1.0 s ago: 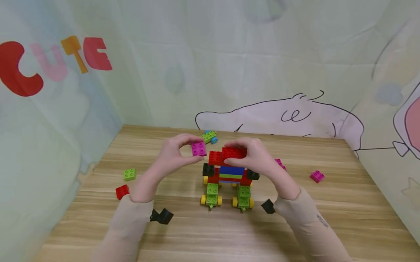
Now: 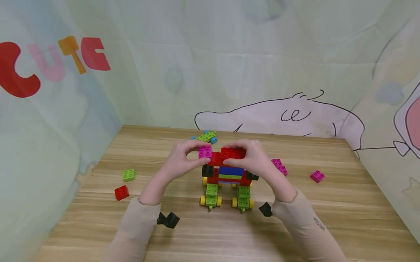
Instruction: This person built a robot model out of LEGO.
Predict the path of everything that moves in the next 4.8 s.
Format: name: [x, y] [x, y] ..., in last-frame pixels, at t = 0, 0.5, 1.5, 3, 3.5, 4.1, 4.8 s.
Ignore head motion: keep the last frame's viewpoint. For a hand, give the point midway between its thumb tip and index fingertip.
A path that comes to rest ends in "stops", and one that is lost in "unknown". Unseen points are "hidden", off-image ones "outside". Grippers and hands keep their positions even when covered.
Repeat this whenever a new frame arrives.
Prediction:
right hand: [216, 154] [216, 154] [216, 154] [216, 153] [249, 140] [272, 152] [276, 167]

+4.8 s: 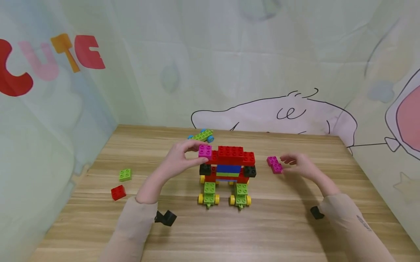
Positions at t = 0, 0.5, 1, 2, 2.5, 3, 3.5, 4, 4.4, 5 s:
magenta 2x2 LEGO brick: [277, 168] [277, 168] [277, 168] [279, 169] [279, 169] [282, 165] [278, 145] [254, 129] [234, 128] [212, 132]
right hand: [272, 164] [270, 166] [270, 167] [271, 168] [270, 169] [274, 166] [271, 146] [247, 131] [228, 128] [206, 134]

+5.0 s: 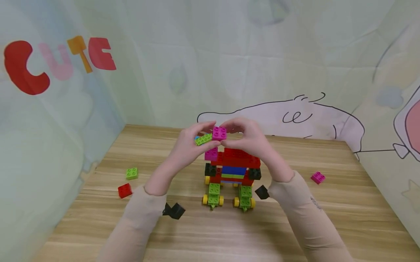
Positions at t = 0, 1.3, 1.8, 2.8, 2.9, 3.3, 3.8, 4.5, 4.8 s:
magenta 2x2 LEGO brick: [219, 133] [203, 142] [201, 143] [202, 146] stops
left hand: [210, 133] [198, 141] [197, 143] [198, 146] [198, 146] stops
right hand: [212, 135] [207, 148] [206, 153] stops

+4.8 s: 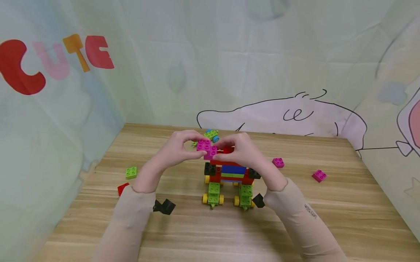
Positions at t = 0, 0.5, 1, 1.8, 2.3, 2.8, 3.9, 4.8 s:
left hand: [200, 147] [200, 147] [201, 147] [224, 136] [242, 146] [242, 153] unknown
right hand: [206, 152] [206, 152] [206, 151] [244, 127] [270, 136] [273, 146] [268, 160] [268, 161]

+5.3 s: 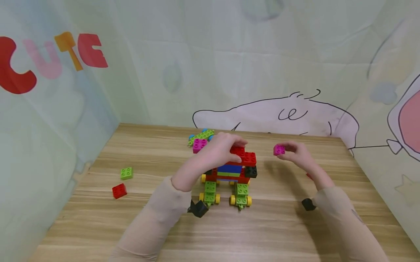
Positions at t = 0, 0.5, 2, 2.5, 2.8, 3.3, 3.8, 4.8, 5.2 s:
magenta 2x2 LEGO brick: [279, 150] [277, 146] [259, 154] stops
right hand: [268, 150] [265, 146] [248, 155] [247, 155] [246, 154] [245, 155] [245, 155] [288, 144] [306, 153]

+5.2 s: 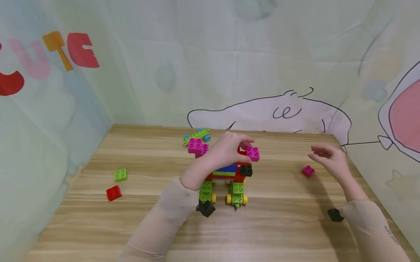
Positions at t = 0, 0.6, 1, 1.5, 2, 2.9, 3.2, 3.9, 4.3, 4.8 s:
magenta 2x2 LEGO brick: [308, 171] [308, 171] [306, 170] [307, 170] [308, 169] [293, 142] [282, 138] [263, 145] [262, 147] [260, 147]
right hand: [301, 150] [302, 163] [298, 167] [296, 170] [297, 169] [284, 141] [273, 139] [255, 147] [254, 148] [253, 149]

